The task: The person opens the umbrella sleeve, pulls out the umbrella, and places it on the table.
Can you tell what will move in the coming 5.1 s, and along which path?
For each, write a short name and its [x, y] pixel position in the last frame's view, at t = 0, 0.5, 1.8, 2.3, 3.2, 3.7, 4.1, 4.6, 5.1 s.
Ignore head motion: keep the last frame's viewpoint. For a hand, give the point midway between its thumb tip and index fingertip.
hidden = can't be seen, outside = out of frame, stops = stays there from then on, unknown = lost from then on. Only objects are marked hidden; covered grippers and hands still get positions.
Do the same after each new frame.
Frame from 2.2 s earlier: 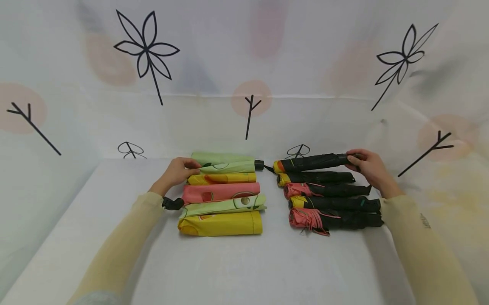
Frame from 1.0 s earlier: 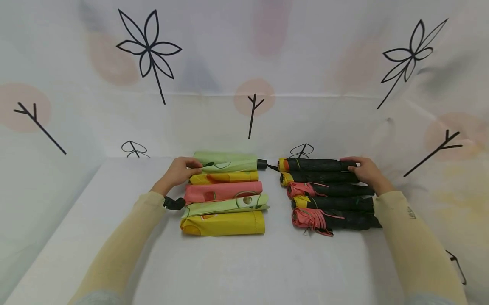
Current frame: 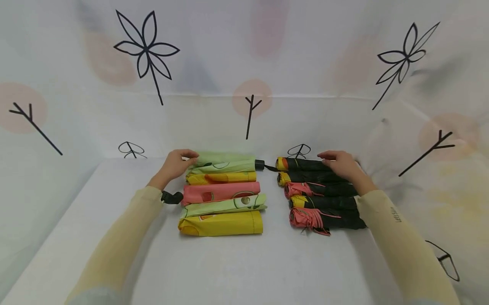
black and pink folded umbrella: [259, 164] [259, 164] [259, 164] [258, 164] [257, 159] [258, 155] stops
right hand: [328, 158] [285, 158] [266, 163] [265, 164] [267, 159] [271, 153] [271, 153] [271, 152] [276, 151]

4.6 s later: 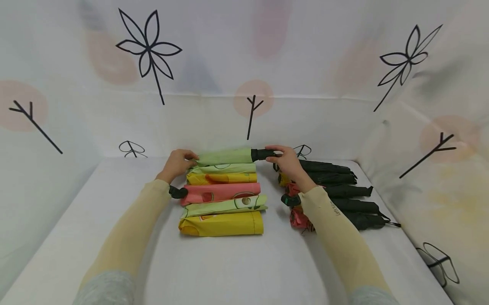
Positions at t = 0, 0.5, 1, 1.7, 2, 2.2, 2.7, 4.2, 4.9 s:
black and pink folded umbrella: [260, 154] [261, 155] [262, 155] [264, 155] [266, 155] [268, 155] [275, 154] [289, 150] [301, 148]
right hand: [272, 153] [277, 152] [283, 152] [291, 149] [295, 149] [300, 148] [308, 148] [332, 148] [345, 148]

